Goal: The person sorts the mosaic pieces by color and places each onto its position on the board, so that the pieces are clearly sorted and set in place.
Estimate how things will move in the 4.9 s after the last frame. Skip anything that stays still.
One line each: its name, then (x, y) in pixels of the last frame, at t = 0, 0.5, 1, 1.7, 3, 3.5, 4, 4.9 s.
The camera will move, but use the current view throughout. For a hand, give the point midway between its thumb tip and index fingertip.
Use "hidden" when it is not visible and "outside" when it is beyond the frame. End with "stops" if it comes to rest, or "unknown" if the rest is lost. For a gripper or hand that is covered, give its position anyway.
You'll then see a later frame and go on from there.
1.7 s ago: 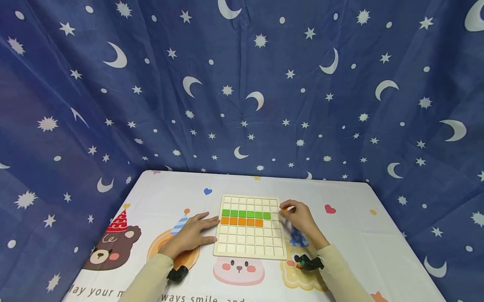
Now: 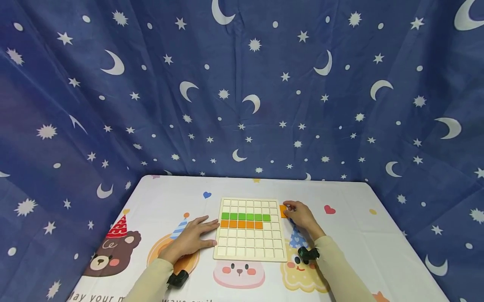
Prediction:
orange square mosaic tile: (284, 209) (284, 208) (286, 208) (286, 208) (271, 222) (268, 224) stops
right hand: (283, 207) (284, 208) (287, 207) (288, 208) (273, 220) (269, 223) (267, 223) (277, 216)

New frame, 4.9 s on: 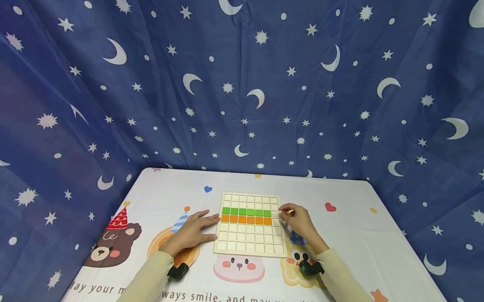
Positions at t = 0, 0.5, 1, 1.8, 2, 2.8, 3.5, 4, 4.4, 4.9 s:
orange square mosaic tile: (285, 211) (285, 211) (285, 211) (287, 211) (287, 212) (284, 215) (278, 219) stops
right hand: (278, 213) (287, 210) (287, 210) (289, 212) (289, 211) (285, 214) (279, 218) stops

